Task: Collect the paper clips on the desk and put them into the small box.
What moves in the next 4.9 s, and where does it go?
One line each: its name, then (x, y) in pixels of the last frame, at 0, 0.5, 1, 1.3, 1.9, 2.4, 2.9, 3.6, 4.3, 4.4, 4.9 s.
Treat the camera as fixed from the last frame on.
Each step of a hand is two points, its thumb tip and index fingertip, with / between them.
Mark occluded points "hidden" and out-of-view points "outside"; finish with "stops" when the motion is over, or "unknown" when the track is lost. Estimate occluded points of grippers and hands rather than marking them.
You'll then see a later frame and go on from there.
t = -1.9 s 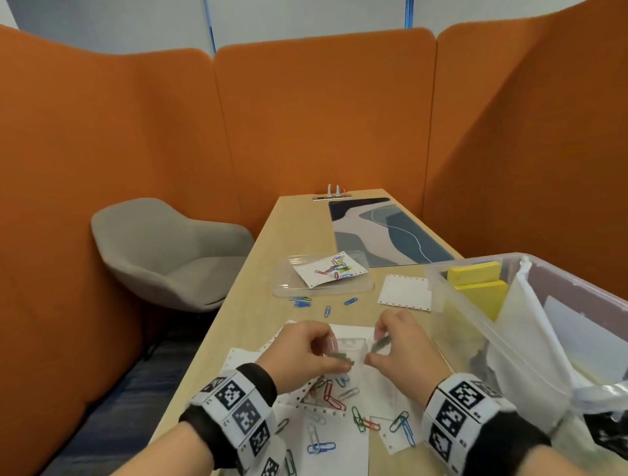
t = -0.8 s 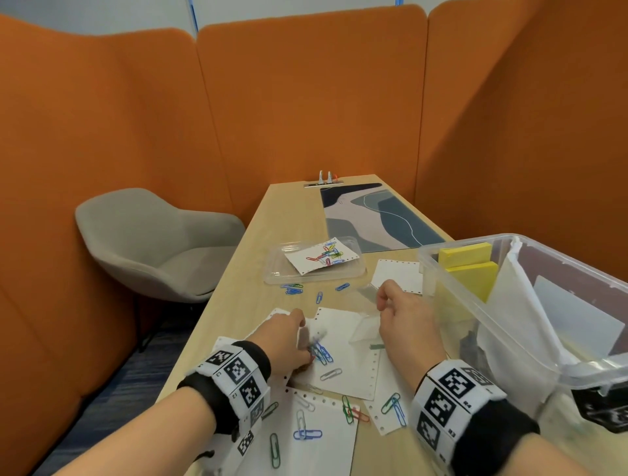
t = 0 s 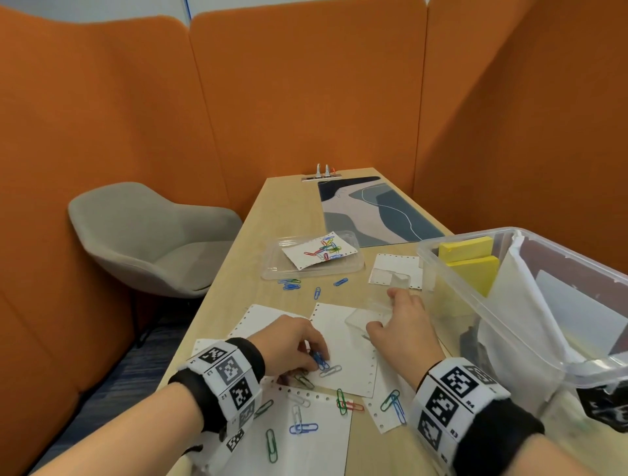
small clear plastic box: (367, 318) (355, 321) (366, 306) (364, 306) (366, 305) (372, 301) (368, 304) (363, 305) stops
clear storage bin lid: (312, 259) (312, 259) (312, 259) (312, 259) (312, 259) (312, 259) (312, 259) (320, 250) (311, 284) (314, 283) (337, 277)
small perforated paper sheet: (319, 250) (319, 250) (319, 250) (319, 250) (319, 250) (319, 250) (319, 250) (319, 250) (314, 279) (317, 278) (306, 276)
bunch of blue and green paper clips: (319, 359) (357, 318) (359, 294) (355, 291) (364, 293) hidden hidden hidden hidden hidden hidden
small cluster of blue paper clips: (289, 284) (291, 283) (293, 283) (301, 284) (333, 291) (369, 299) hidden hidden hidden hidden hidden
bunch of multicolored paper clips: (325, 248) (325, 248) (325, 248) (325, 248) (325, 248) (325, 248) (325, 248) (325, 248) (318, 274) stops
left hand: (319, 361)/(329, 354) (349, 300)/(360, 295) (298, 291)/(297, 275) (304, 286)/(306, 280) (319, 287)/(326, 287) (349, 272)/(354, 267) (333, 289)/(339, 289) (312, 267)/(311, 265) (300, 293)/(273, 290) (303, 296)/(277, 292) (282, 283)/(275, 283)
right hand: (375, 317)/(386, 282) (367, 320)/(372, 285) (381, 307)/(392, 273) (375, 308)/(389, 273) (378, 313)/(389, 277) (380, 307)/(396, 277) (376, 313)/(392, 276) (370, 310)/(380, 284) (373, 316)/(386, 281) stops

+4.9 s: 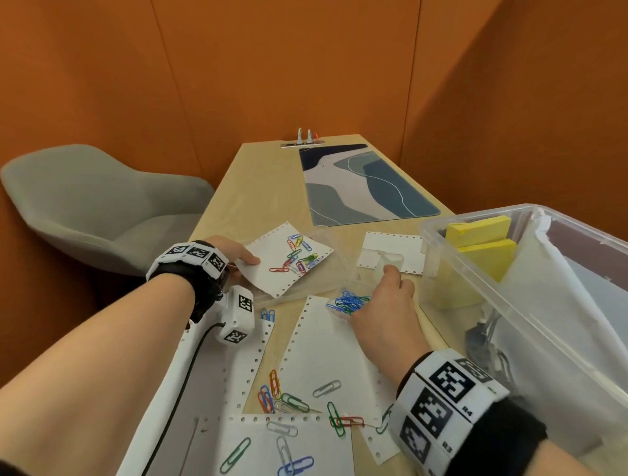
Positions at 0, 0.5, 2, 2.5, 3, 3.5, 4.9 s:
small clear plastic box: (351, 301) (355, 299) (357, 297) (359, 297) (362, 297) (376, 314) (369, 351)
small perforated paper sheet: (285, 259) (283, 250) (235, 259) stops
bunch of multicolored paper clips: (297, 256) (295, 255) (320, 354) (320, 354) (320, 354) (341, 365) hidden
left hand: (256, 268)/(248, 267) (237, 269)/(242, 256) (316, 247)/(312, 245) (314, 250)/(307, 245) (316, 244)/(316, 248) (352, 414)/(360, 340) (318, 406)/(326, 381)
right hand: (366, 310)/(382, 267) (369, 310)/(387, 266) (368, 311)/(385, 261) (369, 311)/(386, 261) (372, 306)/(392, 261) (398, 327)/(411, 274) (395, 363)/(394, 303)

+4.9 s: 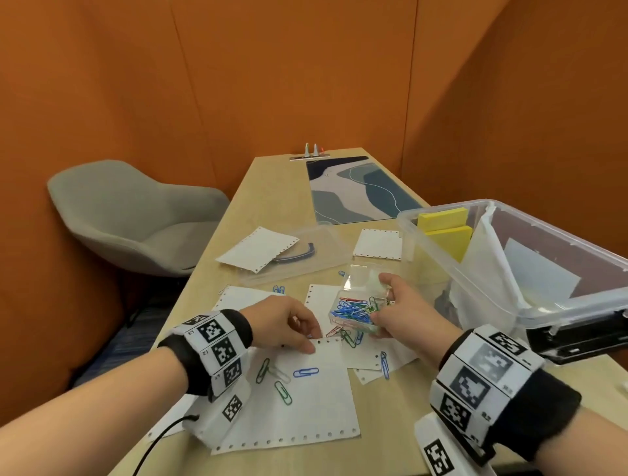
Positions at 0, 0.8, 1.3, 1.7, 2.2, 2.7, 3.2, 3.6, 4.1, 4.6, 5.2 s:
small clear plastic box: (355, 308) (355, 308) (359, 299) (366, 289) (369, 294) (364, 296) stops
white perforated paper sheet: (289, 395) (289, 395) (301, 391) (291, 301) (277, 260) (271, 262) stops
white perforated paper sheet: (240, 299) (240, 299) (240, 299) (240, 299) (240, 299) (234, 351) (230, 354) (223, 351) (230, 344) (249, 305) (253, 328)
long perforated paper sheet: (175, 414) (175, 414) (175, 414) (175, 414) (175, 414) (212, 410) (204, 417) (193, 419) (192, 420) (213, 376) (186, 423)
left hand: (317, 348)/(323, 334) (345, 270)/(349, 264) (316, 370)/(310, 333) (305, 272)/(295, 261) (253, 258)/(232, 261) (263, 335)/(238, 316) (254, 345)/(242, 324) (213, 361)/(216, 310) (219, 355)/(215, 308) (225, 301)/(230, 281) (206, 378)/(224, 298)
right hand: (373, 314)/(376, 274) (371, 314)/(375, 274) (375, 305)/(384, 268) (383, 296)/(396, 258) (388, 300)/(398, 260) (382, 304)/(393, 264) (380, 303)/(392, 263) (383, 300)/(392, 261) (378, 299)/(388, 259) stops

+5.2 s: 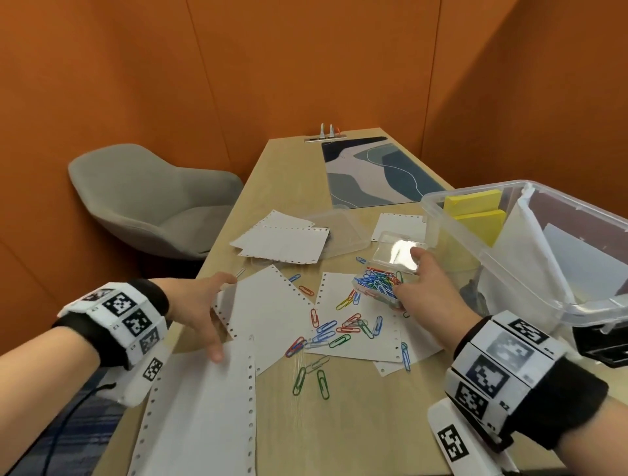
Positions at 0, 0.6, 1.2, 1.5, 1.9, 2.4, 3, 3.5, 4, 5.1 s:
small clear plastic box: (380, 282) (378, 284) (386, 278) (390, 282) (387, 285) (390, 275) (389, 280) (378, 288) (365, 299) (360, 304)
white perforated paper sheet: (267, 314) (292, 306) (287, 196) (296, 230) stops
long perforated paper sheet: (199, 412) (240, 372) (269, 208) (251, 230) stops
bunch of red and blue paper clips: (312, 340) (312, 340) (312, 340) (312, 340) (312, 340) (312, 340) (312, 340) (303, 332) (310, 334) (334, 285)
left hand: (220, 364)/(238, 283) (251, 333)/(243, 321) (249, 204)/(250, 209) (241, 258)/(241, 262) (304, 297)/(303, 268) (343, 331)/(347, 282) (307, 321)/(312, 322) (300, 344)/(313, 320) (337, 281)/(344, 276) (339, 276)/(346, 269)
right hand: (398, 287)/(411, 245) (397, 290)/(409, 244) (404, 284)/(418, 242) (407, 287)/(420, 245) (411, 287)/(415, 242) (411, 279)/(416, 232) (413, 283)/(414, 234) (394, 293)/(392, 244) (384, 310)/(380, 262) (381, 313)/(375, 265)

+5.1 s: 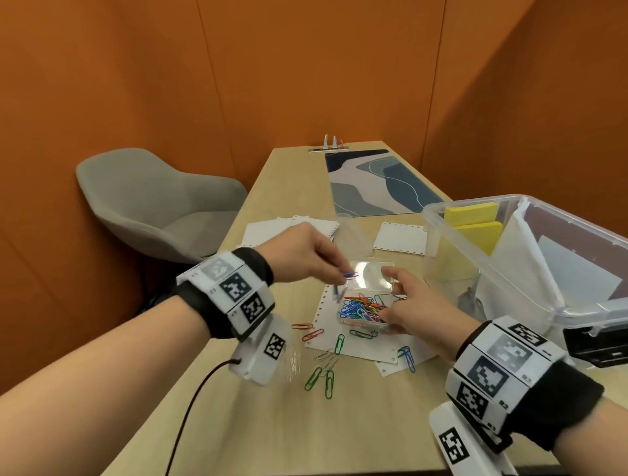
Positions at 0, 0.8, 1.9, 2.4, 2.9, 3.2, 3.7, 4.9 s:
small clear plastic box: (363, 307) (370, 307) (370, 309) (368, 309) (366, 309) (386, 298) (392, 297) (395, 295)
white perforated paper sheet: (350, 332) (350, 332) (350, 332) (350, 332) (350, 332) (346, 331) (335, 336) (262, 254)
bunch of red and blue paper clips: (341, 287) (363, 306) hidden hidden hidden hidden hidden hidden
left hand: (345, 279)/(351, 272) (324, 332)/(319, 317) (308, 345)/(306, 342) (292, 360)/(298, 349) (360, 288)/(363, 281) (334, 306)/(306, 304) (314, 322)/(299, 319) (243, 237)/(244, 231)
right hand: (384, 316)/(378, 270) (389, 318)/(386, 272) (387, 319)/(385, 272) (385, 318)/(382, 271) (384, 319)/(378, 271) (402, 308)/(403, 262) (409, 307)/(412, 262) (413, 302)/(415, 257)

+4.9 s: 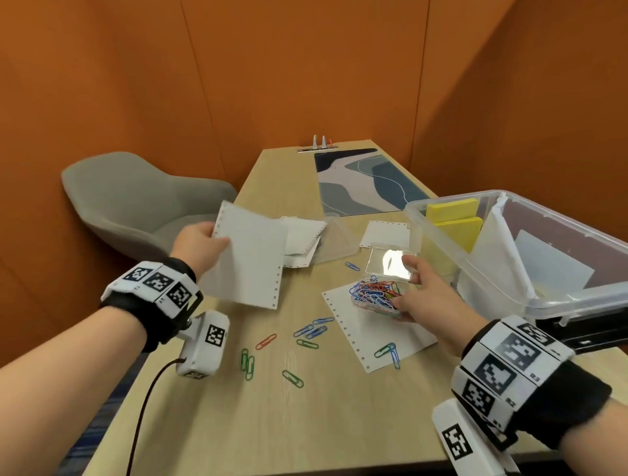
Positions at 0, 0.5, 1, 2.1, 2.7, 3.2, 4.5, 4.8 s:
small clear plastic box: (379, 292) (374, 289) (381, 288) (376, 290) (370, 294) (355, 308) (365, 310) (361, 310)
white perforated paper sheet: (245, 255) (250, 284) stops
bunch of mostly blue paper clips: (311, 332) (311, 332) hidden (316, 345) (290, 347) (293, 352) (363, 310) hidden
green paper clips: (270, 371) (270, 371) (270, 371) (270, 371) (290, 383) (265, 375) (301, 343) (310, 345)
left hand: (227, 239)/(229, 233) (279, 334)/(282, 343) (334, 342)/(337, 330) (326, 359)/(334, 346) (305, 387)/(324, 336) (297, 360)/(306, 353) (318, 357)/(315, 330) (307, 342)/(316, 339)
right hand: (396, 299)/(398, 254) (393, 299)/(398, 254) (400, 298)/(402, 253) (394, 299)/(398, 253) (387, 303)/(389, 255) (371, 318)/(367, 271) (380, 320)/(375, 273) (377, 319)/(371, 272)

